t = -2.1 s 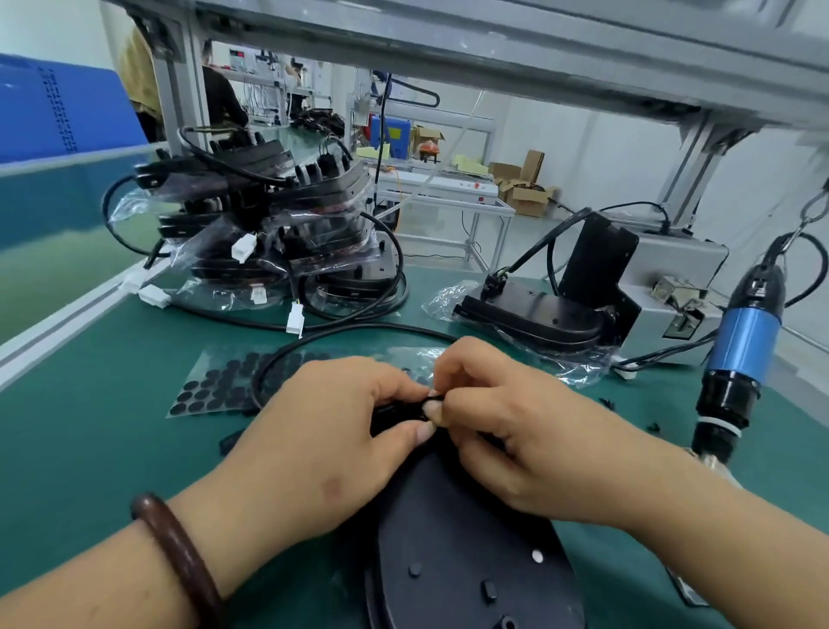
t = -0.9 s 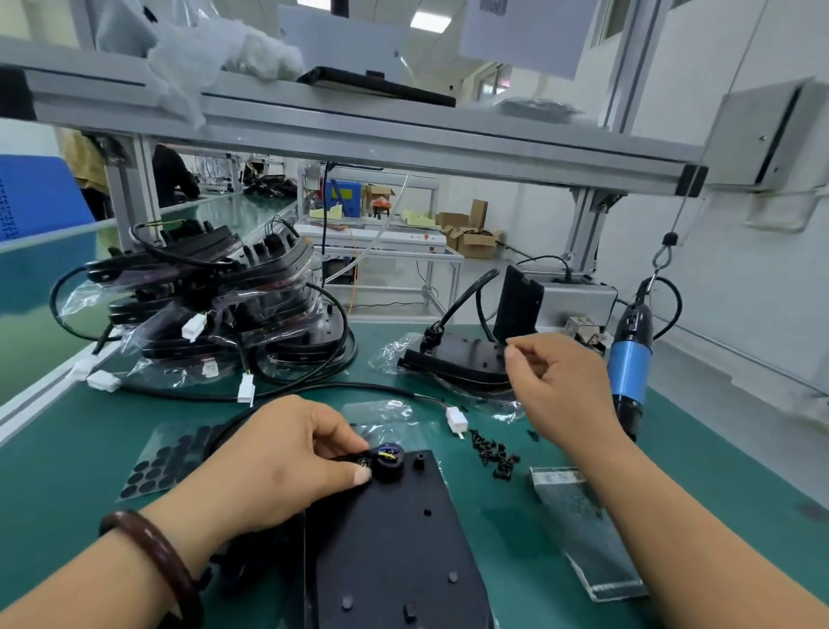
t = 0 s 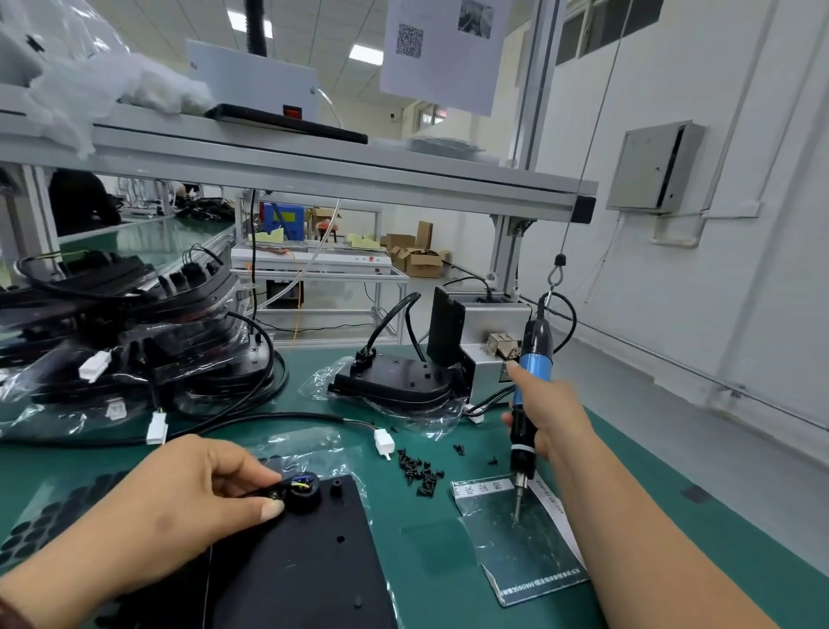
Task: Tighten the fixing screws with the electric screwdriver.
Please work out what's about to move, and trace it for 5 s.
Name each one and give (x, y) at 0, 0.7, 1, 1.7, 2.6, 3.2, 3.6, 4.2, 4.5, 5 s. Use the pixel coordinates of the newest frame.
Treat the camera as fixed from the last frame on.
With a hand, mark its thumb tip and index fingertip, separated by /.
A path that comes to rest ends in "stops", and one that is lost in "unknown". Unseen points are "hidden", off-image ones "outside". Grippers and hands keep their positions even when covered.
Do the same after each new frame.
black plastic base with cable: (291, 571) (309, 576) (307, 578) (304, 577) (300, 581) (301, 580) (304, 582) (302, 580) (303, 580) (291, 585)
blue and black electric screwdriver: (532, 379) (315, 289) (282, 313) (271, 318) (217, 324) (234, 316) (234, 317) (234, 319) (231, 323) (240, 320)
left hand: (284, 520)/(288, 483) (283, 504)/(280, 488) (285, 502)/(282, 489) (283, 502)/(278, 493) (285, 503)/(273, 502) (283, 502)/(278, 499) (282, 503)/(279, 493) (287, 506)/(276, 496) (286, 508)/(278, 494) (285, 511)/(255, 504)
right hand: (506, 363)/(525, 387) (299, 276)/(310, 252) (266, 307)/(275, 276) (264, 305)/(267, 281) (227, 356)/(173, 303) (202, 349)/(195, 299) (203, 355)/(203, 303) (201, 356)/(183, 297) (202, 366)/(184, 311) (208, 363)/(178, 299)

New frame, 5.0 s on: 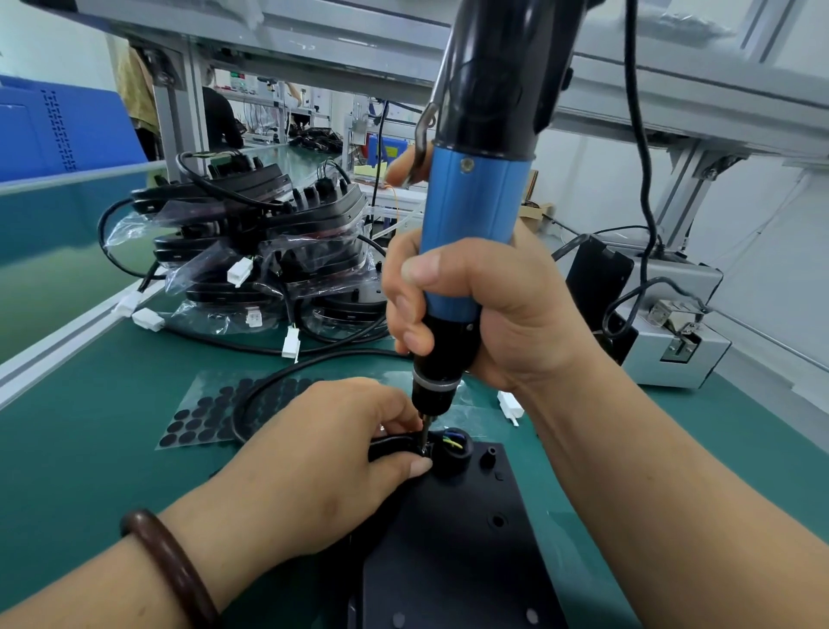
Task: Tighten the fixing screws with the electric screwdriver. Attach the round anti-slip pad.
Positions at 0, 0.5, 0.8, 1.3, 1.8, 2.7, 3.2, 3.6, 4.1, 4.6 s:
black plastic base with cable: (447, 551) (426, 560) (437, 557) (448, 540) (445, 526) (446, 507) (448, 517) stops
blue and black electric screwdriver: (471, 220) (476, 227) (484, 223) (509, 177) (643, 203) (724, 329) (704, 344) (704, 348) (724, 355) (801, 354)
left hand: (438, 465)/(413, 453) (435, 469)/(427, 438) (436, 458)/(427, 433) (435, 460)/(427, 428) (436, 463)/(446, 419) (424, 467)/(424, 427) (298, 277)/(304, 227) (236, 465)/(236, 466) (227, 476)/(201, 459) (304, 387)/(297, 400)
right hand: (398, 279)/(367, 191) (394, 296)/(376, 211) (401, 288)/(379, 203) (397, 277)/(374, 179) (545, 191)/(553, 215) (641, 304)/(645, 325) (658, 305)/(656, 339) (710, 301)/(697, 367) (755, 303)/(739, 380) (687, 280)/(684, 305)

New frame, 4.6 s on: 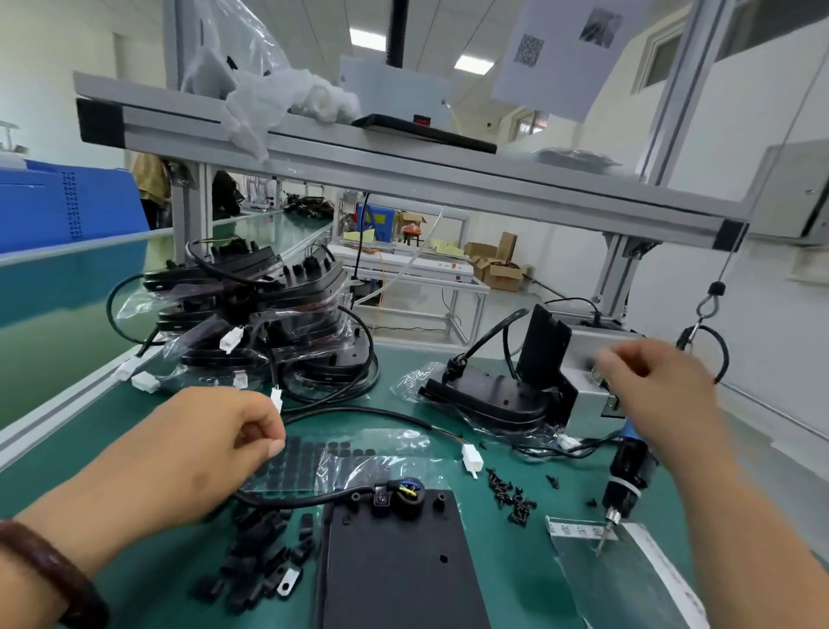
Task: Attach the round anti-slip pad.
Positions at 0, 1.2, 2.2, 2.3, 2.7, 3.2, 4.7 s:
clear sheet of round black pads: (304, 467) (373, 454) (382, 454) (383, 454) (384, 454) (384, 455) (255, 538)
left hand: (283, 440)/(276, 452) (370, 479)/(371, 435) (389, 443)/(374, 444) (389, 443)/(373, 444) (393, 444)/(376, 442) (390, 444)/(375, 443) (417, 480)/(425, 457)
right hand: (598, 348)/(597, 368) (374, 478)/(373, 413) (390, 421)/(385, 421) (390, 420)/(385, 421) (391, 424)/(393, 421) (393, 422)/(389, 416) (445, 494)/(455, 506)

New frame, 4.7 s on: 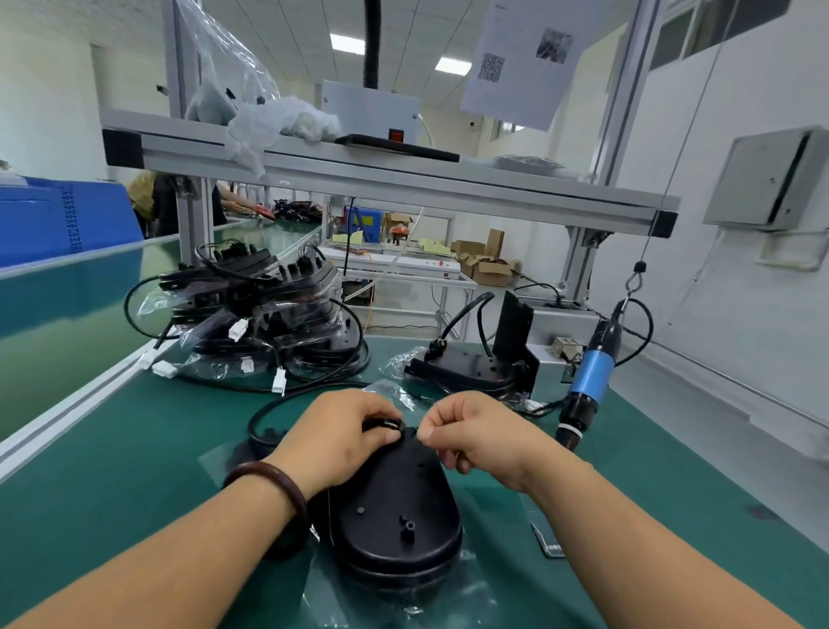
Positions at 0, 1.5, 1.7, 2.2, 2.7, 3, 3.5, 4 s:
black plastic base with cable: (392, 503) (407, 513) (414, 514) (412, 511) (410, 512) (414, 511) (416, 512) (423, 516)
left hand: (399, 431)/(405, 414) (384, 442)/(396, 438) (389, 465)/(396, 458) (376, 464)/(383, 461) (380, 466)/(383, 464) (390, 470)/(390, 470) (390, 480)/(413, 462) (397, 483)/(415, 464)
right hand: (420, 438)/(426, 443) (429, 441)/(426, 466) (428, 436)/(424, 465) (427, 455)/(436, 457) (429, 459)/(437, 464) (434, 448)/(430, 464) (427, 441)/(426, 452) (442, 411)/(441, 426)

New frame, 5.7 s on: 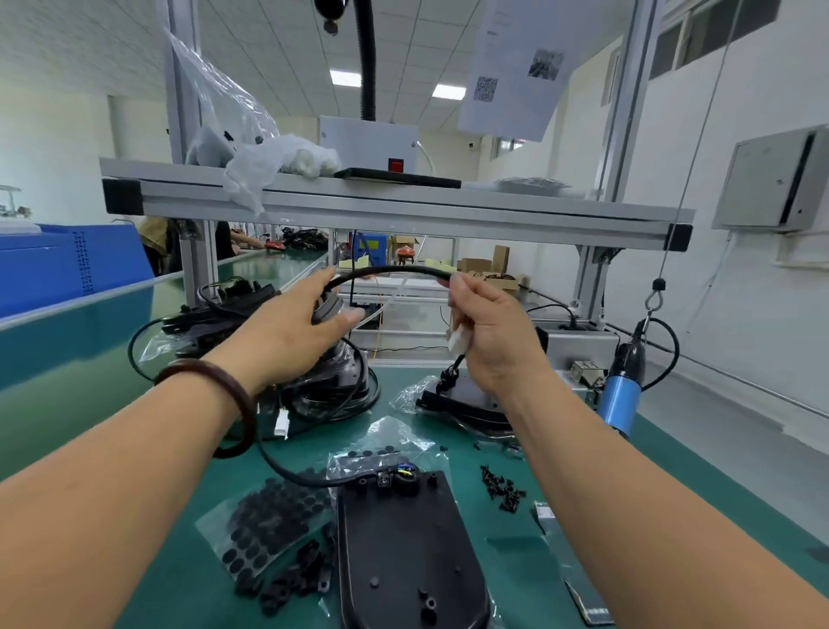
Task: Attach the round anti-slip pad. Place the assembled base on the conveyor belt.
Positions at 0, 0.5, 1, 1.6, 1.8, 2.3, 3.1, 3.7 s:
black plastic base with cable: (407, 551) (407, 551) (414, 566) (418, 566) (416, 568) (413, 559) (219, 441) outside
left hand: (364, 308)/(338, 260) (407, 277)/(426, 244) (373, 354)/(405, 345) (343, 434)/(347, 427) (360, 457)/(361, 454) (350, 536)/(319, 502) (69, 440)/(33, 411) outside
right hand: (446, 284)/(438, 280) (440, 311)/(445, 306) (466, 421)/(454, 401) (487, 466)/(478, 445) (481, 488)/(461, 499) (477, 510)/(483, 550) (259, 385)/(242, 397) outside

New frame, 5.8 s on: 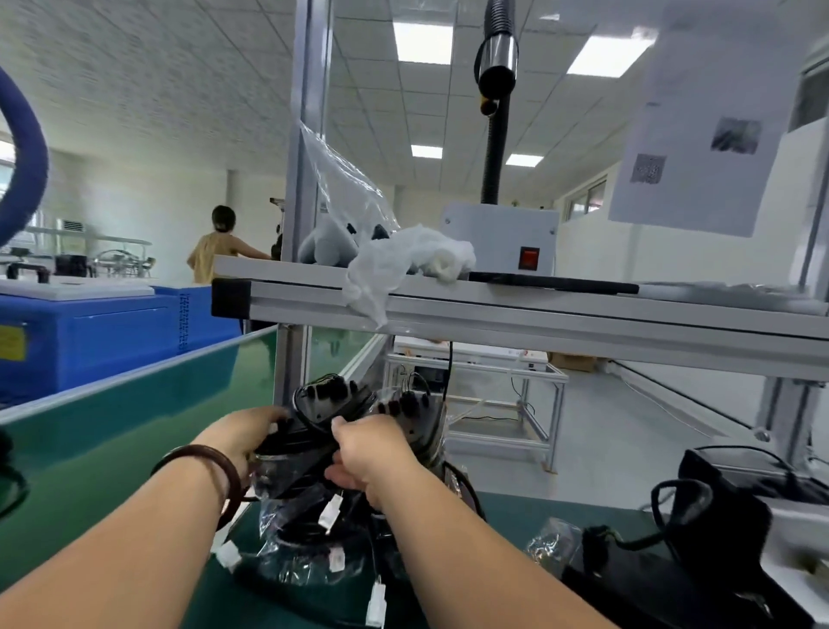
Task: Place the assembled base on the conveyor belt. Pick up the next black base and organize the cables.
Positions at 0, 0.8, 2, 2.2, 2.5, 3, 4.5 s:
black plastic base with cable: (311, 428) (355, 427) hidden hidden hidden outside outside
left hand: (290, 419)/(294, 431) (351, 448)/(342, 413) unknown
right hand: (334, 421)/(337, 431) (492, 396)/(493, 373) unknown

